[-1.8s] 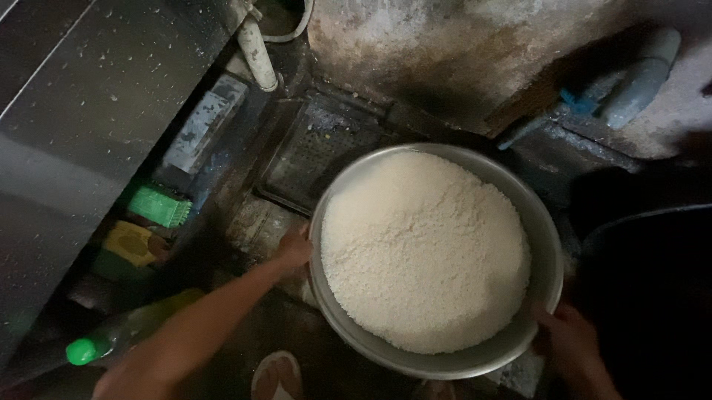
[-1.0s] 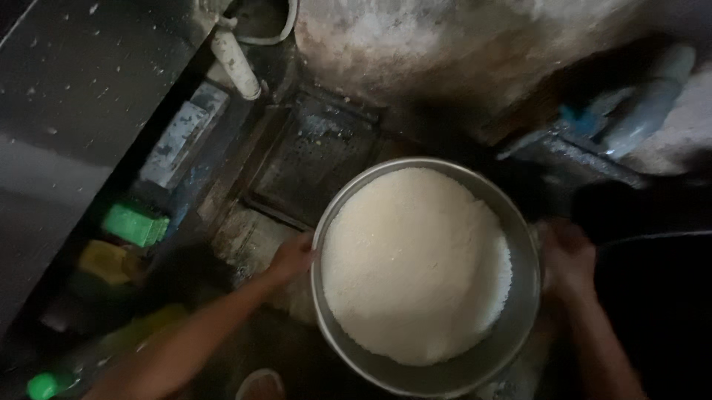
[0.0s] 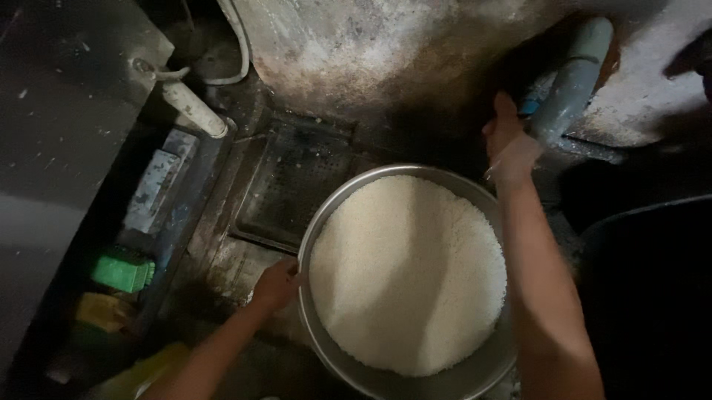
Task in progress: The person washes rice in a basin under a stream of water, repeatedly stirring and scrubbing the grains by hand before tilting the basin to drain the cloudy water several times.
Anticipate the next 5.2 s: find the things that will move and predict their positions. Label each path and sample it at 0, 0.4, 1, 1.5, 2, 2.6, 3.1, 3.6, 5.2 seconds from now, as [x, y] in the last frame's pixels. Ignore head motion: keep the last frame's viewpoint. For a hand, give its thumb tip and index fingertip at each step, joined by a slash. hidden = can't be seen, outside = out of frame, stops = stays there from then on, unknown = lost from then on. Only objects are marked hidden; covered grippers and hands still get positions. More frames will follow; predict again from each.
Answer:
left hand: [305, 276]/[301, 268] [349, 247]/[351, 239] [331, 286]/[316, 278] [403, 300]/[408, 297] [382, 293]/[353, 289] [409, 297]/[400, 300] [366, 280]/[346, 276] [360, 305]/[351, 295] [356, 302]/[381, 304]
right hand: [503, 100]/[490, 131] [469, 180]/[467, 174] [490, 263]/[489, 269] [429, 312]/[421, 288] [462, 281]/[470, 278] [427, 315]/[418, 290] [453, 257]/[441, 231] [418, 240]/[412, 245] [386, 276]/[390, 280]

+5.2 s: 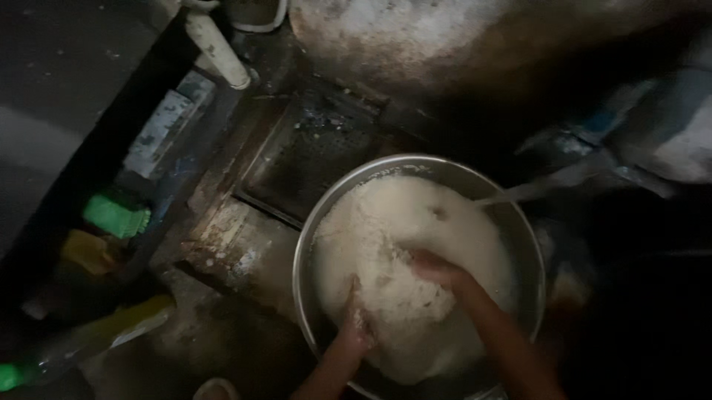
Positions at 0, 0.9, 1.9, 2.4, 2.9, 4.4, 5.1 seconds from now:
left hand: [355, 288]/[378, 294] [393, 226]/[380, 209] [400, 284]/[404, 289] [368, 280]/[346, 261] [386, 300]/[400, 311] [376, 346]/[376, 314] [395, 349]/[399, 310]
right hand: [392, 268]/[393, 272] [390, 303]/[399, 310] [428, 314]/[421, 294] [465, 292]/[472, 280] [438, 315]/[434, 306] [418, 331]/[424, 323] [428, 325]/[432, 307]

